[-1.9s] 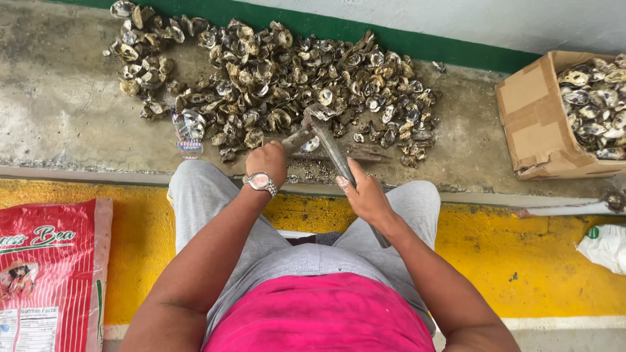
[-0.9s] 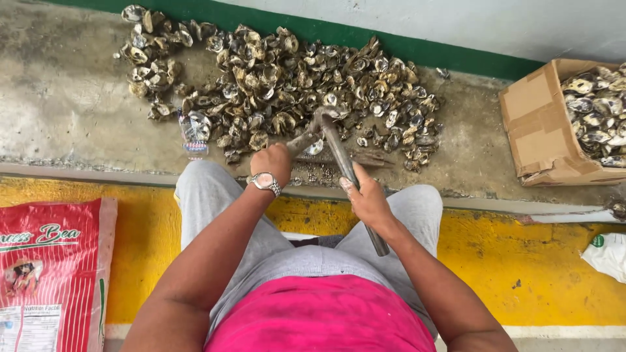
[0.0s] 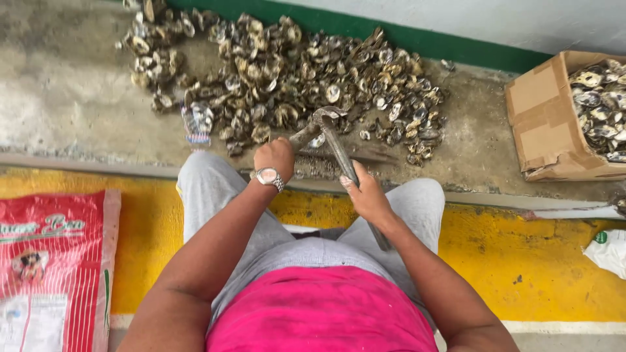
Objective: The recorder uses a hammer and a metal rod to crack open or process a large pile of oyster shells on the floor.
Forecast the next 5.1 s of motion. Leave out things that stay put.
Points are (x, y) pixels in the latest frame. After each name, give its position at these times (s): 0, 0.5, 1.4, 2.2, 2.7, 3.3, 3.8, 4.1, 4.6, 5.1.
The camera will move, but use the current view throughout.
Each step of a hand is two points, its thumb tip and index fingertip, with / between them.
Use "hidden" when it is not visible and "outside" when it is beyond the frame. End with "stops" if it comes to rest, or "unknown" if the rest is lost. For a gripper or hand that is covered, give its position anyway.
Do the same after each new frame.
claw hammer with metal handle: (346, 166) (375, 133) (378, 140) (378, 140) (378, 140) (378, 140) (378, 140) (378, 140) (372, 137) (369, 144)
wooden-handled punch rod: (298, 140) (300, 142) (277, 137) (282, 136) (282, 133) (286, 132) (279, 129) (279, 132) (296, 144) (295, 147)
oyster shell: (317, 141) (317, 141) (313, 111) hidden hidden hidden hidden hidden hidden hidden
oyster shell: hidden hidden hidden hidden hidden (269, 52) (323, 112) (307, 131) (308, 137) (308, 137)
left hand: (282, 150)/(279, 148) (287, 158)/(279, 154) (282, 160)/(270, 158) (287, 161)/(279, 162) (288, 157)/(279, 156) (291, 154)/(282, 155) (285, 151)/(276, 149) (282, 156)/(275, 155) (295, 164)/(277, 159) (291, 166)/(277, 165)
right hand: (341, 179)/(344, 161) (378, 149)/(385, 135) (319, 114)/(317, 114) (519, 96)/(518, 95) (313, 102)/(309, 98) (283, 77)/(275, 60) (330, 124)/(329, 110) (308, 150)/(309, 137) (370, 147)/(377, 145) (362, 158)/(362, 145)

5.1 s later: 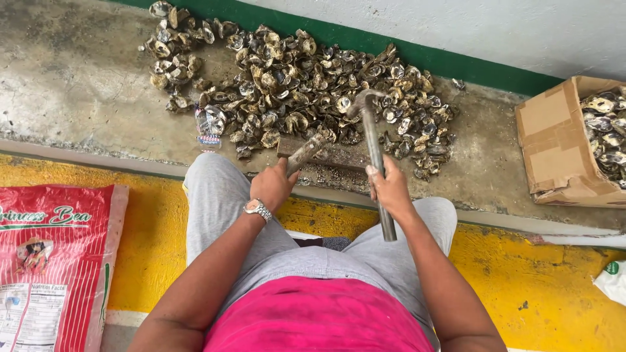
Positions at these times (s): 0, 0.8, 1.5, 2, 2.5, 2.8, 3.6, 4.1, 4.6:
claw hammer with metal handle: (376, 156) (338, 179) (354, 169) (372, 146) (370, 140) (376, 159) stops
wooden-handled punch rod: (302, 155) (296, 161) (301, 156) (291, 152) (295, 157) (311, 161) (304, 156) (287, 151) (136, 100)
oyster shell: (319, 151) (319, 151) (319, 151) (319, 151) (319, 151) (335, 147) hidden hidden hidden
left hand: (298, 174)/(284, 172) (299, 173)/(287, 166) (302, 172)/(287, 171) (297, 169)/(280, 166) (295, 174)/(285, 169) (306, 180)/(295, 174) (305, 175)/(293, 168) (293, 177)/(278, 160) (151, 113)/(140, 113)
right hand: (368, 170)/(369, 157) (338, 195)/(346, 174) (350, 182)/(353, 169) (360, 169)/(380, 145) (354, 155)/(367, 137) (339, 145)/(339, 137) (538, 135)/(528, 137) (372, 171)/(386, 146) (373, 172)/(380, 149)

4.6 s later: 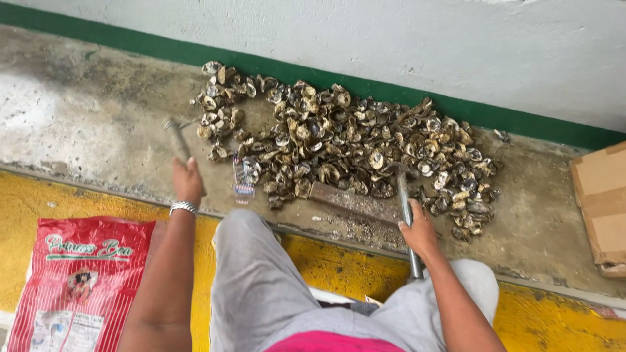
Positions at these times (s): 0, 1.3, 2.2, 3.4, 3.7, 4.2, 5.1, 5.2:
claw hammer with metal handle: (406, 212) (390, 206) (394, 209) (394, 209) (389, 214) (394, 204) (360, 239) (362, 239)
wooden-handled punch rod: (181, 147) (279, 107) (247, 113) (325, 172) (320, 196) (320, 196) (318, 199) (319, 201)
clear plastic wrapper with printed label: (246, 179) hidden (274, 167) (259, 129) stops
small cluster of oyster shells: (219, 121) (300, 117) (277, 116) stops
left hand: (192, 158)/(184, 158) (280, 129)/(270, 112) (260, 138)/(242, 125) (309, 198)/(306, 176) (302, 213)/(303, 190) (299, 215)/(300, 193) stops
right hand: (401, 223)/(410, 198) (388, 220)/(403, 198) (275, 216)/(260, 205) (356, 199)/(358, 187) (388, 204)/(401, 192) (386, 198)/(394, 192) (360, 246)/(373, 217) (361, 247)/(374, 221)

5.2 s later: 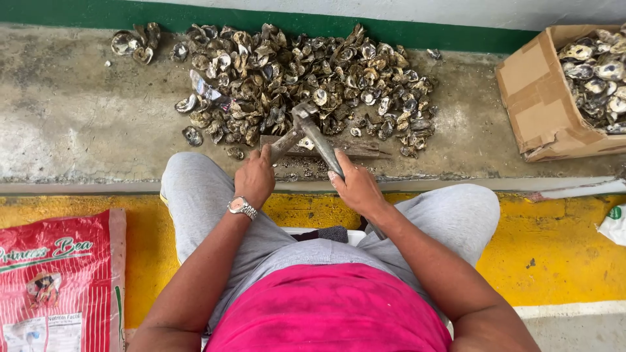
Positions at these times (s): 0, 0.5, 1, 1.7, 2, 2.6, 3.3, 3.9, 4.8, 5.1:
claw hammer with metal handle: (332, 161) (325, 165) (346, 131) stops
wooden-handled punch rod: (283, 146) (283, 146) (282, 140) (285, 139) (289, 133) (291, 131) (304, 149) (298, 153) (292, 138) (289, 132)
clear plastic wrapper with printed label: (205, 87) (205, 87) (205, 87) (205, 87) (205, 87) (205, 87) (205, 87) (209, 74) outside (570, 124)
white oyster shell: (306, 143) (306, 143) (306, 143) (307, 132) (314, 124) (348, 129) hidden hidden hidden hidden
left hand: (265, 165)/(265, 144) (264, 164)/(265, 142) (273, 166)/(266, 149) (275, 164)/(269, 148) (278, 161)/(271, 140) (288, 158)/(279, 139) (296, 168)/(292, 150) (296, 167)/(296, 151) (285, 161)/(278, 140) (281, 156)/(273, 135)
right hand: (332, 177)/(339, 151) (327, 172)/(334, 146) (349, 145)/(353, 122) (317, 127)/(318, 113) (318, 125)/(321, 125) (355, 133)/(354, 132) (270, 97)/(267, 92) (220, 82)/(216, 80) outside (567, 125)/(591, 125)

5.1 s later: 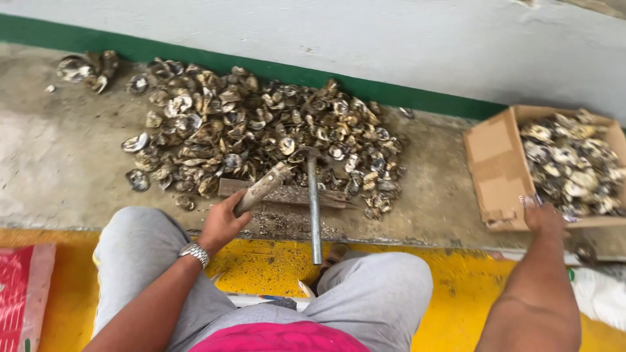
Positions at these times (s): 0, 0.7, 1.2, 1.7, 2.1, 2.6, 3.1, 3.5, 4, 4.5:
claw hammer with metal handle: (314, 200) (314, 200) (314, 200) (314, 200) (314, 200) (314, 200) (319, 198) (321, 196) (274, 215) (274, 222)
wooden-handled punch rod: (260, 189) (255, 185) (248, 176) (235, 171) (226, 165) (219, 162) (248, 187) (250, 191) (253, 192) (255, 195)
clear plastic wrapper with printed label: (533, 202) (541, 189) (547, 178) stops
dark gray oyster shell: hidden hidden hidden hidden (256, 144) (220, 169) (246, 206) stops
left hand: (249, 214)/(243, 189) (246, 209)/(239, 187) (244, 202)/(233, 182) (235, 200)/(222, 182) (232, 194)/(219, 178) (229, 192)/(210, 178) (237, 215)/(232, 196) (240, 218)/(232, 196) (247, 218)/(239, 205) (245, 217)/(240, 207)
right hand: (530, 201)/(552, 202) (532, 183)/(539, 193) (413, 144)/(421, 131) (301, 148)/(286, 136) (297, 138)/(293, 129) (262, 163)/(263, 157) (314, 186)/(319, 170) (322, 194)/(327, 189) (284, 219)/(293, 189) (286, 227)/(293, 195)

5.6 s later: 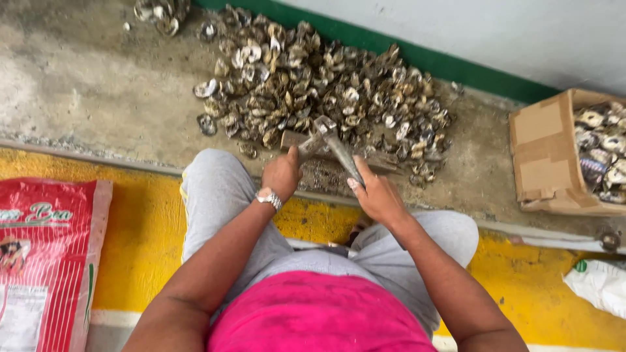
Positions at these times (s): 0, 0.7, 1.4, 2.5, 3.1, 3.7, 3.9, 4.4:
claw hammer with metal handle: (352, 170) (358, 170) (386, 173) (381, 161) stops
wooden-handled punch rod: (307, 148) (312, 153) (323, 150) (316, 141) (301, 140) (311, 148) (312, 156) (313, 159)
dark gray oyster shell: (324, 147) (324, 147) hidden (378, 143) hidden hidden hidden hidden
left hand: (296, 170)/(292, 160) (295, 170)/(291, 160) (313, 176)/(306, 158) (309, 168)/(301, 154) (303, 167)/(295, 156) (311, 173)/(302, 162) (317, 175)/(306, 165) (316, 176)/(305, 168)
right hand: (354, 184)/(361, 155) (356, 182)/(365, 158) (355, 156)/(370, 134) (369, 150)/(373, 134) (517, 134)/(522, 127) (350, 129)/(348, 120) (301, 104)/(298, 93) (274, 80)/(274, 79)

